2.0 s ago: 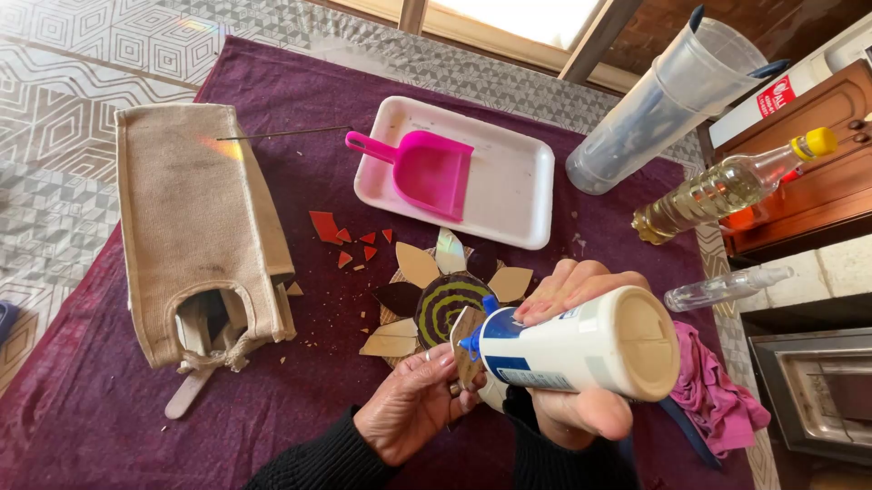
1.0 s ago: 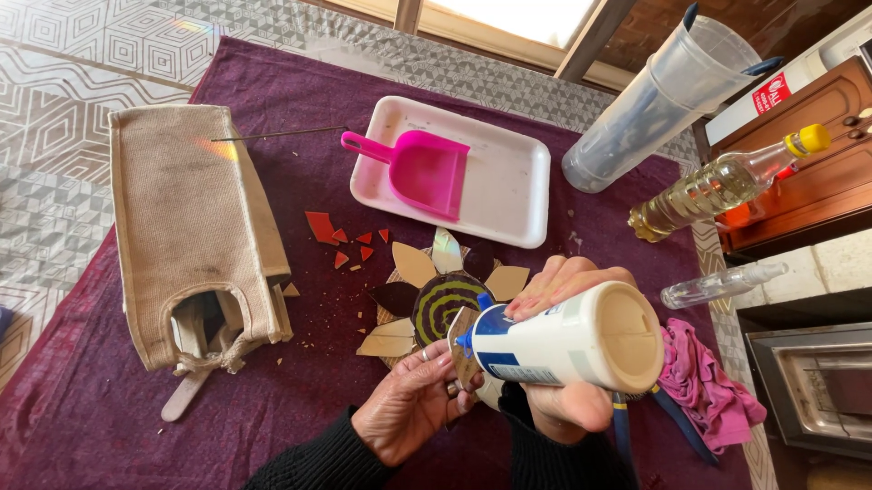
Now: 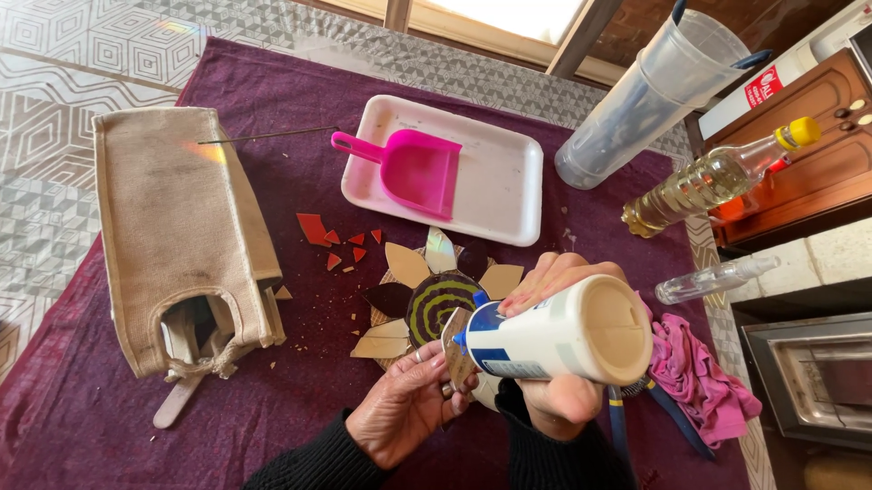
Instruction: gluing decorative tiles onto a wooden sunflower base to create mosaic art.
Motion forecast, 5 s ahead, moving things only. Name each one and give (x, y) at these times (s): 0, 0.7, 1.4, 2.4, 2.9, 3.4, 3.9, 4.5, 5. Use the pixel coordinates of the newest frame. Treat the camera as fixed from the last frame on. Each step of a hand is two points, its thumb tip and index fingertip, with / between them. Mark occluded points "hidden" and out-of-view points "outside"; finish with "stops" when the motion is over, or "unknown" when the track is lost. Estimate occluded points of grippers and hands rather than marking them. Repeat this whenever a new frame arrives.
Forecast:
white glue bottle with blue nozzle: (553, 335) (555, 339) (550, 330) (626, 269) (624, 315) (618, 332) (606, 334) stops
tan petal-shaped tile: (456, 346) (456, 344) (455, 343) (455, 338) (441, 332) (451, 333) (414, 305) (358, 285) (329, 294)
left hand: (440, 355)/(462, 343) (439, 352)/(461, 338) (438, 352)/(459, 337) (434, 352)/(458, 334) (426, 353)/(448, 316) (428, 347)/(451, 323) (398, 326)/(416, 293) (347, 315)/(374, 278) (318, 330)/(340, 283)
right hand: (578, 426)/(545, 291) (578, 420)/(549, 296) (560, 392)/(546, 291) (736, 239)/(661, 224) (644, 304)/(609, 285) (644, 306)/(594, 310) (600, 362)/(563, 366) (484, 466)/(478, 455) (528, 417)/(522, 410)

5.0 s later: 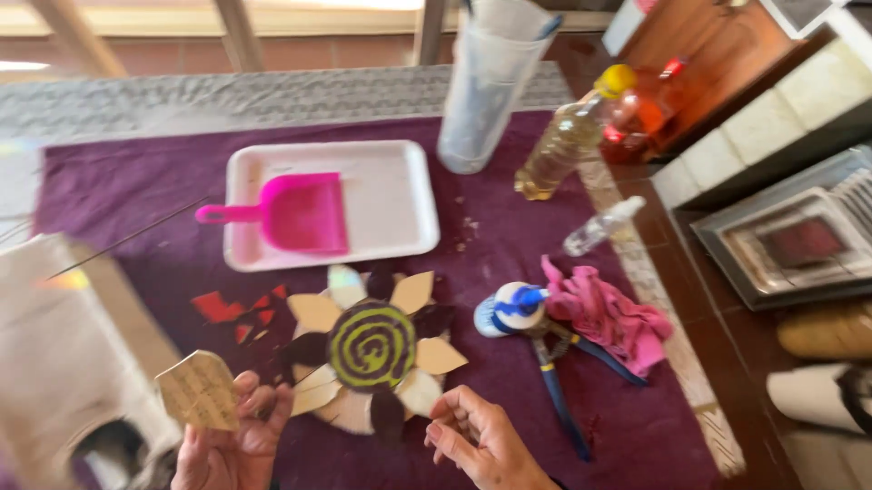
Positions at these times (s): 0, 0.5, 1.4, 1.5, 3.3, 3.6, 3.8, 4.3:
tan petal-shaped tile: (199, 391) outside outside outside hidden hidden hidden hidden
crumpled pink cloth: (609, 313) (609, 313) (609, 313) (609, 313) (609, 313) (582, 294) (628, 266) (530, 310)
left hand: (192, 434)/(213, 372) outside outside outside unknown
right hand: (435, 431)/(435, 422) (175, 474)/(132, 439) (105, 476)/(82, 460) (157, 488)/(143, 465) (523, 347)/(541, 292) (593, 303)/(607, 275) (629, 275)/(654, 244) (548, 327)/(562, 306)

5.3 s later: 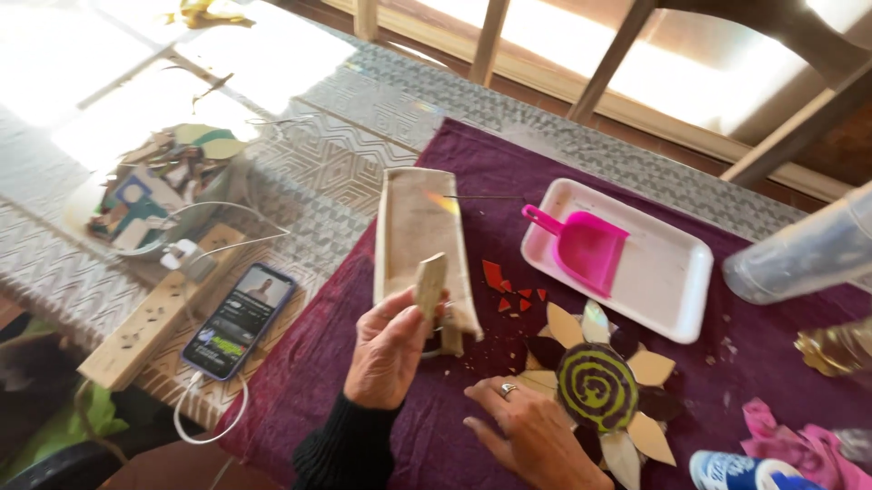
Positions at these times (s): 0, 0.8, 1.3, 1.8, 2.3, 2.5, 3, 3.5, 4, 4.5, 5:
white glue bottle with blue nozzle: (743, 475) (743, 475) (743, 475) (743, 475) (743, 475) (743, 475) (764, 484) (758, 486) stops
tan petal-shaped tile: (429, 287) (413, 347) (533, 342) (506, 455) (506, 443) stops
long thin incense stick: (488, 197) (620, 293) (845, 454) outside outside outside outside outside outside outside outside
left hand: (412, 310)/(426, 284) (393, 367)/(402, 348) (507, 360)/(528, 347) (477, 456)/(489, 459) (490, 459)/(488, 451) outside/(659, 460) outside/(746, 408) outside/(750, 406) outside/(750, 404) stops
right hand: (467, 425)/(468, 394) (499, 191)/(498, 197) (731, 390)/(722, 366) outside outside outside outside outside outside outside outside

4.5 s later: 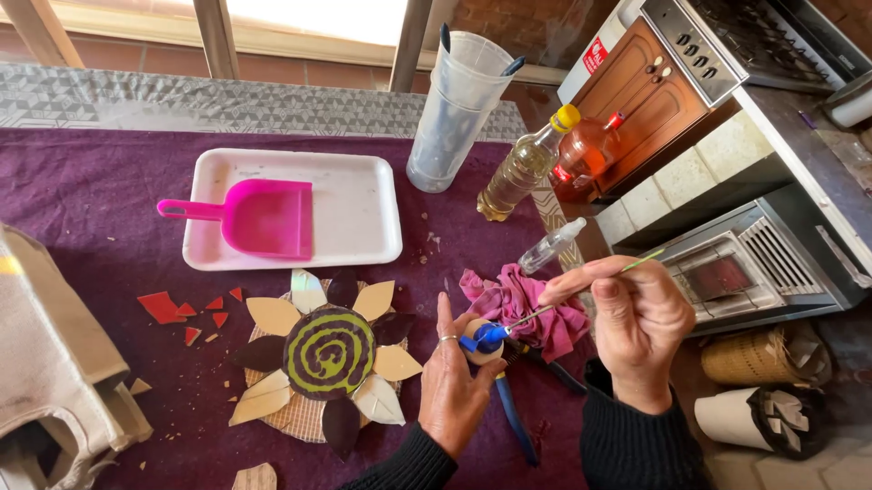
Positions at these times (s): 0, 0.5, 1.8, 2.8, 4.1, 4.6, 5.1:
white glue bottle with blue nozzle: (481, 342) (485, 342) (476, 348) (496, 358) (421, 290) (413, 286) (402, 291)
tan petal-shaped tile: (255, 478) (255, 478) (255, 478) (246, 466) (333, 352) (328, 355) (326, 352)
long thin incense stick: (586, 287) (552, 310) hidden hidden hidden hidden hidden
left hand: (501, 365)/(434, 295) (500, 363)/(435, 294) outside outside/(135, 453) (335, 380)/(257, 319) stops
right hand: (601, 281)/(589, 272) (542, 310)/(536, 306) (556, 354)/(578, 327) (487, 389)/(498, 334) (398, 288)/(393, 254) (404, 287)/(385, 261) (372, 292)/(373, 251)

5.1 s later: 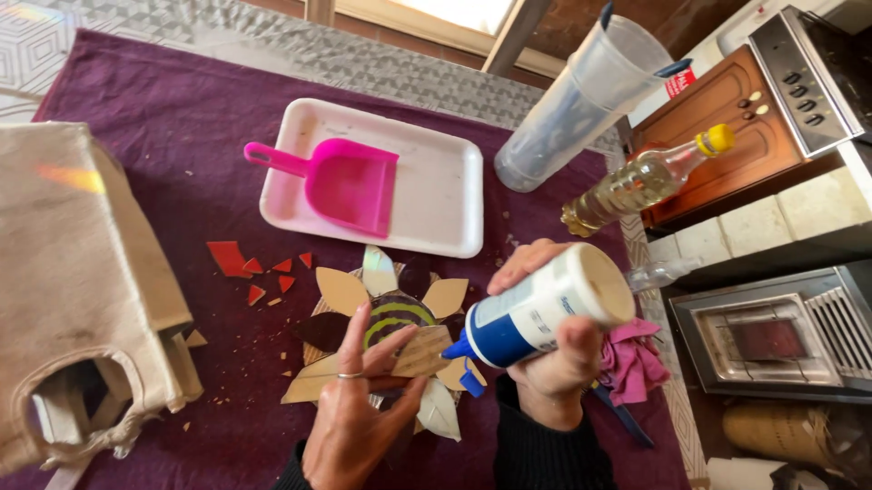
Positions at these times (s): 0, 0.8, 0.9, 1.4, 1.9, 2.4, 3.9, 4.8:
white glue bottle with blue nozzle: (542, 310) (648, 314) (587, 318) (561, 319) (551, 328) (544, 322) (533, 337) (536, 334)
tan petal-shaped tile: (422, 351) (428, 354) (431, 364) (438, 374) (434, 367) stops
left hand: (425, 381)/(360, 299) (424, 381)/(354, 301) (426, 384)/(356, 302) (437, 400)/(371, 310) (433, 397)/(374, 307) (433, 395)/(372, 306) (433, 394)/(376, 310) (436, 397)/(379, 311)
right hand: (567, 321)/(534, 262) (638, 336)/(644, 287) (599, 335)/(596, 279) (625, 338)/(559, 287) (622, 399)/(541, 297) (609, 395)/(534, 296) (570, 421)/(529, 306) (574, 424)/(534, 302)

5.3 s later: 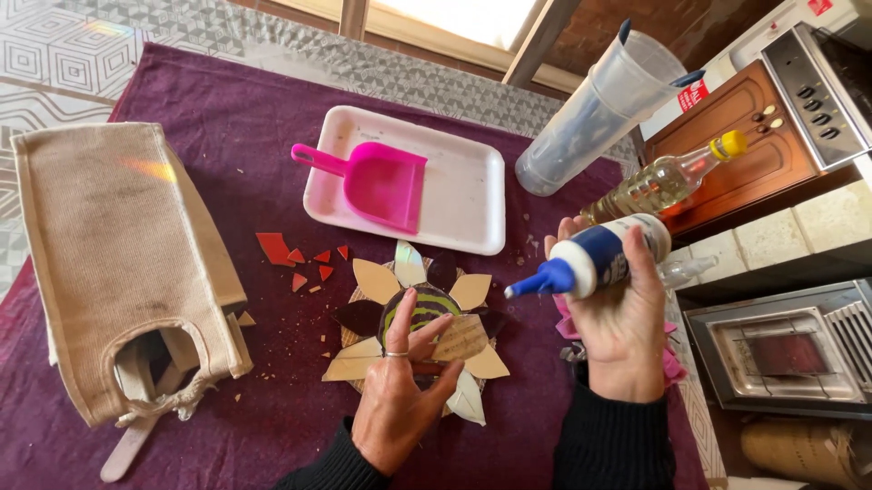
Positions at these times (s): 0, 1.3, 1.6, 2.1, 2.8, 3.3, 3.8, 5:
white glue bottle with blue nozzle: (604, 256) (643, 313) (588, 305) (567, 313) (564, 313) (561, 315) (558, 315) (603, 298)
right hand: (656, 229)/(616, 218) (618, 317)/(638, 277) (558, 308)/(579, 269) (578, 309)/(569, 276) (592, 345)/(575, 268) (583, 345)/(571, 278) (574, 344)/(564, 278) (646, 290)/(596, 257)

